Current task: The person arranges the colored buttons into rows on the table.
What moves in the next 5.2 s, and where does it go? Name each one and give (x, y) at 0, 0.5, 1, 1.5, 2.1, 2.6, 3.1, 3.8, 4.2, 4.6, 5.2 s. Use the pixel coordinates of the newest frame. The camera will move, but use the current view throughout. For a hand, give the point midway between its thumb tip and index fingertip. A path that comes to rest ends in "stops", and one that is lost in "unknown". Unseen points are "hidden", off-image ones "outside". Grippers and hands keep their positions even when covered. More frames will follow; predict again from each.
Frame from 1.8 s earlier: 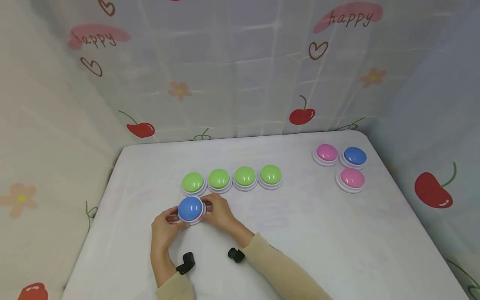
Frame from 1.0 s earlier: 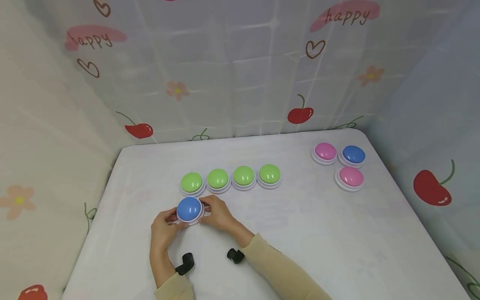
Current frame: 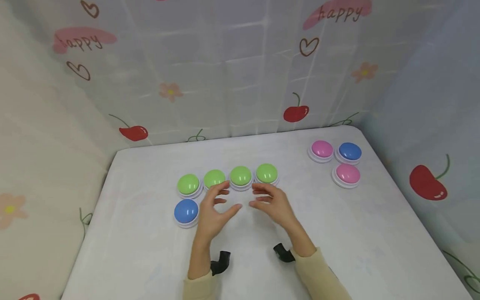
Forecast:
light pink push button: (347, 174) (347, 174) (347, 174) (347, 175) (339, 180) (320, 187) (296, 191) (243, 200) (227, 202) (220, 205) (216, 206)
left hand: (236, 195) (302, 195) (320, 191) (318, 193) (318, 189) (311, 188) (287, 194) (237, 205) (222, 209) (215, 212) (211, 214)
right hand: (254, 194) (357, 175) (356, 176) (354, 177) (345, 182) (327, 188) (302, 193) (250, 201) (235, 203) (227, 205) (224, 206)

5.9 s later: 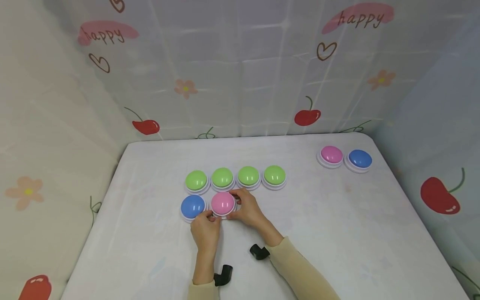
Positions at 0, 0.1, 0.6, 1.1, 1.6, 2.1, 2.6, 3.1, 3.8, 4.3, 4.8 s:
magenta pink push button: (331, 156) (331, 156) (331, 156) (331, 156) (331, 156) (332, 155) (332, 157) (322, 165) (288, 192) (264, 199) (257, 202)
left hand: (218, 214) (218, 214) (219, 218) (263, 208) (303, 196) (308, 196) (305, 199) (299, 185) (281, 196) (259, 204) (252, 210)
right hand: (230, 205) (230, 204) (229, 205) (270, 194) (341, 164) (336, 159) (336, 160) (327, 168) (293, 194) (269, 200) (263, 203)

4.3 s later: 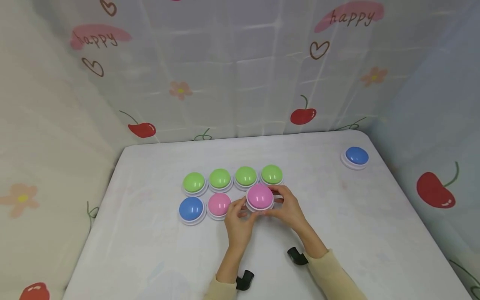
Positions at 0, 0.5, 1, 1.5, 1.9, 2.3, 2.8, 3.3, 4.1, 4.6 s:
magenta pink push button: (260, 198) (254, 202) (251, 202) stops
left hand: (256, 204) (249, 210) (247, 210) (246, 211) (245, 213) (245, 213) (249, 204) (285, 212) (295, 213) (303, 199)
right hand: (266, 199) (260, 203) (257, 203) (255, 204) (255, 204) (256, 203) (298, 181) (366, 155) (361, 159) (360, 164)

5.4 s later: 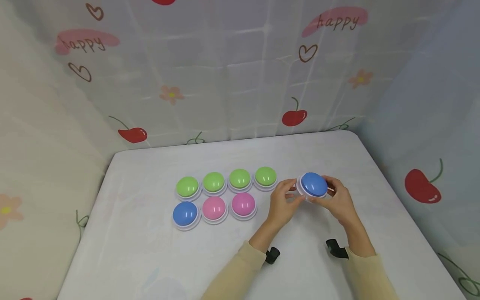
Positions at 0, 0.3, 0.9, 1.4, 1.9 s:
blue push button: (313, 186) (301, 192) (281, 202) (275, 203) (271, 202)
left hand: (303, 188) (295, 194) (276, 206) (271, 210) (270, 214)
right hand: (318, 188) (306, 194) (285, 204) (279, 204) (276, 203)

